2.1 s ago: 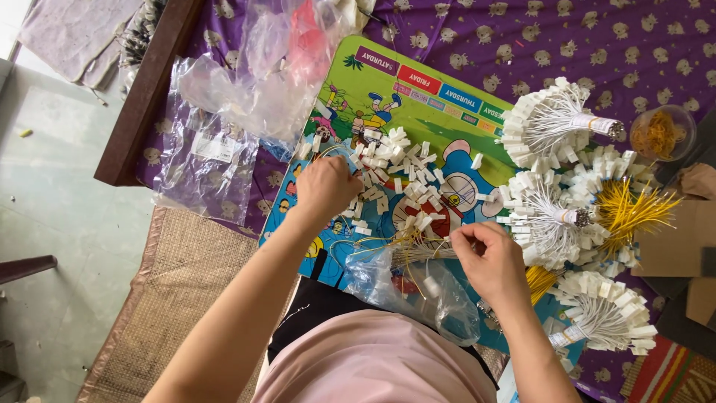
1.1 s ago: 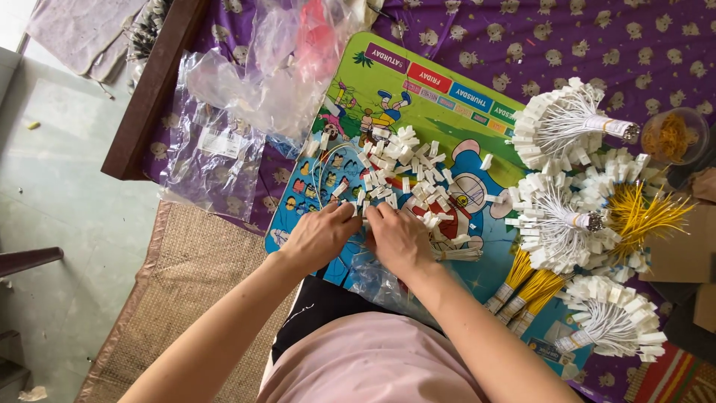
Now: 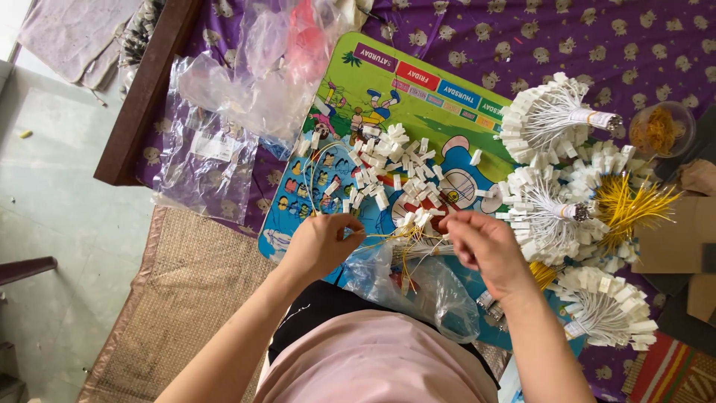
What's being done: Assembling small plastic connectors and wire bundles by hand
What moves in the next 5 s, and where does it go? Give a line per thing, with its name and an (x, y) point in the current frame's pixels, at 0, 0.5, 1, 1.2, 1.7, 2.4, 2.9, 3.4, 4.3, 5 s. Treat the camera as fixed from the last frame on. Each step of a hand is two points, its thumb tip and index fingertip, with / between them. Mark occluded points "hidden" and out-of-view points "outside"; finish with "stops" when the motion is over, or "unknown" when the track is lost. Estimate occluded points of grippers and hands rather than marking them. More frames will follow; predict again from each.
small taped bundle of white wires: (431, 249) (436, 244) (440, 241) (434, 233) (421, 235) (447, 252) (434, 255) (424, 257) (412, 243) (405, 248)
yellow wire lead with white connectors: (386, 235) (402, 234) (407, 225) (406, 231) (405, 227) (398, 202) (419, 221) (417, 227) (425, 220) (421, 228)
left hand: (360, 235)/(363, 232) (384, 236)/(384, 239) (405, 225)/(407, 211) (409, 236)/(397, 230) (408, 241)/(388, 245) (424, 210)/(416, 214) (433, 231)/(426, 225) (422, 232)/(421, 230) (417, 229)/(419, 230) (421, 241)/(418, 238)
right hand: (453, 228)/(444, 225) (419, 263)/(412, 246) (423, 246)/(426, 234) (419, 244)/(426, 243) (412, 261)/(409, 253) (442, 234)/(443, 227) (433, 233)/(439, 254) (431, 239)/(433, 257) (450, 245)/(445, 226) (429, 229)/(431, 229)

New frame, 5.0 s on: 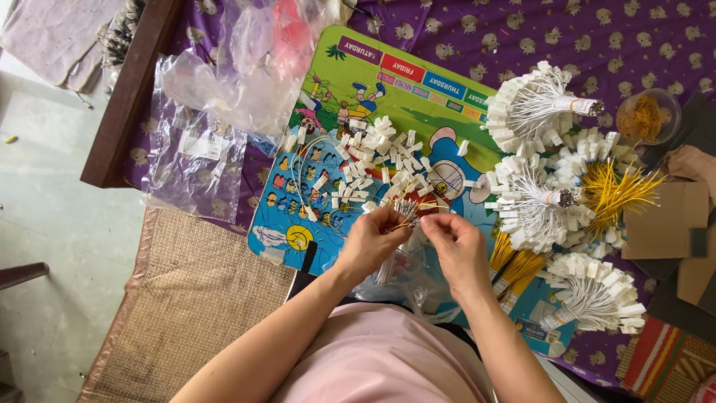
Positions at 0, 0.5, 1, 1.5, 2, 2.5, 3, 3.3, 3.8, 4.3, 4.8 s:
left hand: (411, 231)/(409, 228) (413, 234)/(410, 229) (406, 231)/(408, 226) (407, 237)/(408, 231) (410, 237)/(407, 232) (410, 235)/(403, 233) (406, 243)/(404, 238) (414, 237)/(407, 224) (386, 211)/(390, 208) (396, 226)/(396, 229) (402, 233)/(402, 236)
right hand: (419, 219)/(421, 219) (416, 223)/(413, 214) (436, 222)/(433, 221) (433, 248)/(441, 245) (432, 223)/(430, 219) (424, 230)/(420, 231) (417, 231)/(409, 232) (423, 232)/(416, 230) (420, 231)/(413, 226) stops

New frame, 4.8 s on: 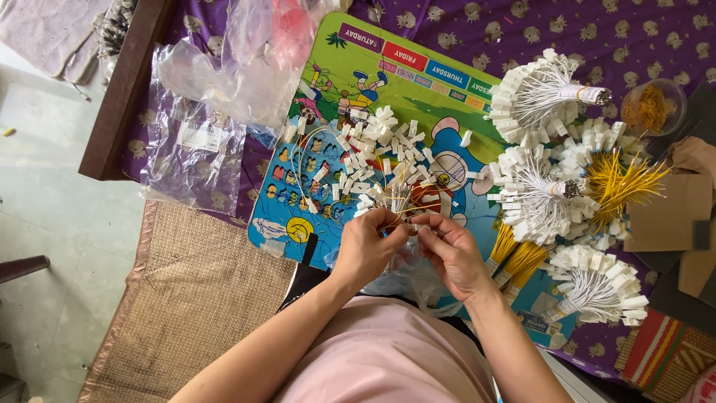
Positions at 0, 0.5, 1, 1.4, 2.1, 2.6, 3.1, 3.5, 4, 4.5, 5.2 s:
yellow wire lead with white connectors: (414, 213) (413, 213) (416, 210) (415, 207) (390, 201) (397, 207) (380, 202) (396, 211) (400, 212) stops
left hand: (404, 229)/(404, 232) (406, 230)/(406, 231) (383, 206)/(392, 209) (403, 221)/(401, 208) (373, 231)/(388, 232) (395, 234)/(392, 225) (385, 217)/(389, 211) (391, 222)/(394, 218) (393, 221)/(395, 219) (399, 225)/(401, 224) (395, 226)/(398, 228)
right hand: (420, 228)/(414, 220) (420, 229)/(412, 221) (425, 237)/(416, 231) (428, 234)/(421, 228) (403, 203)/(400, 201) (410, 192)/(393, 190) (394, 202)/(388, 196) (411, 219)/(402, 195) (413, 226)/(410, 205) (414, 220)/(413, 208) (414, 223)/(417, 205)

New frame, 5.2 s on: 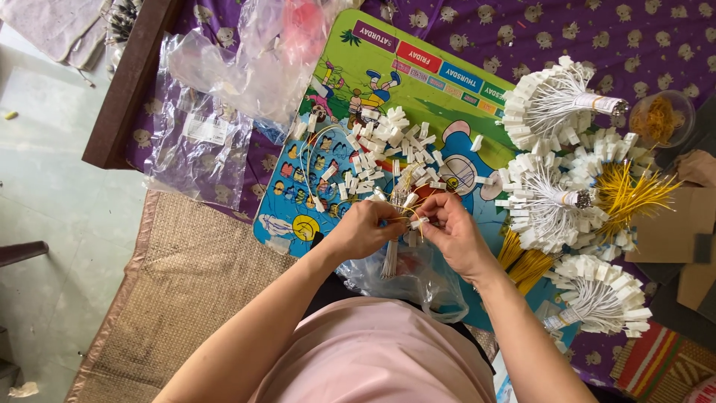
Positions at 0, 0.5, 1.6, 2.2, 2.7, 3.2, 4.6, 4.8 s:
yellow wire lead with white connectors: (409, 214) (412, 216) (413, 208) (393, 213) (380, 208) (387, 208) (402, 215) (402, 215)
left hand: (401, 226)/(404, 228) (402, 227)/(400, 233) (388, 196)/(399, 198) (374, 195)/(380, 194) (341, 171)/(354, 169) (358, 191)/(367, 194) (392, 230)/(389, 231) (391, 230)/(387, 233)
right hand: (420, 224)/(424, 206) (413, 227)/(419, 212) (410, 233)/(408, 227) (395, 232)/(393, 228) (397, 228)/(395, 219) (404, 228)/(398, 214) (411, 224)/(417, 202) (413, 224)/(419, 201)

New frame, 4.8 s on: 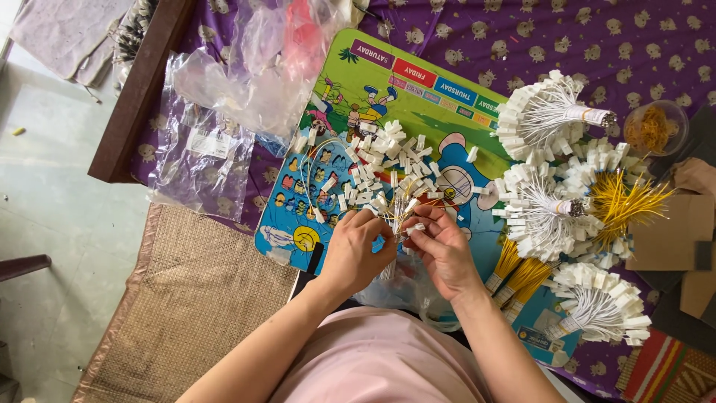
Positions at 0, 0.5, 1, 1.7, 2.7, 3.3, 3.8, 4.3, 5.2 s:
left hand: (390, 237)/(386, 240) (391, 238)/(386, 239) (394, 238)/(390, 241) (399, 230)/(393, 234) (394, 227)/(390, 238) (402, 229)/(397, 240) (400, 228)/(398, 235) (399, 227)/(397, 234) (389, 214)/(391, 217)
right hand: (412, 231)/(417, 208) (413, 228)/(422, 210) (415, 229)/(420, 214) (414, 226)/(415, 218) (419, 230)/(421, 216) (418, 228)/(418, 219) (409, 236)/(408, 237) (406, 229)/(415, 218) (412, 214)/(411, 211)

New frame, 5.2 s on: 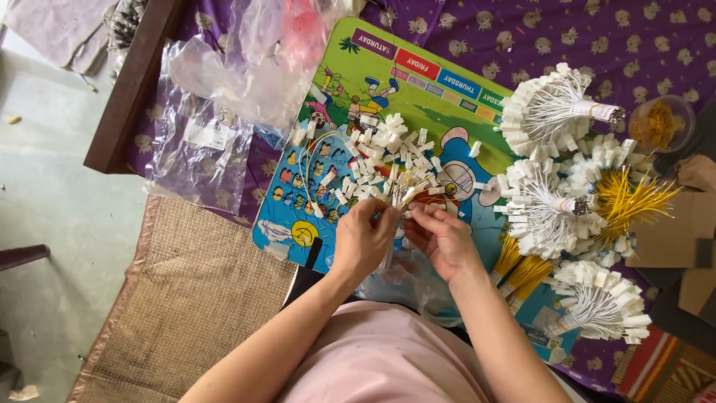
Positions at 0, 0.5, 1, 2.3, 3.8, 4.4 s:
yellow wire lead with white connectors: (403, 208) (406, 206) (419, 200) hidden hidden hidden
looped white and yellow wire lead with connectors: (307, 168) (317, 153) (327, 140) (392, 191) (393, 201) (408, 196)
left hand: (391, 210)/(393, 212) (396, 214)/(398, 222) (340, 144)/(338, 133) (368, 213)/(369, 214) (381, 200)/(371, 198) (390, 236)/(387, 236)
right hand: (414, 210)/(413, 206) (410, 211)/(409, 207) (422, 211)/(424, 208) (435, 160)/(428, 162) (419, 151)/(404, 149) (446, 149)/(425, 151)

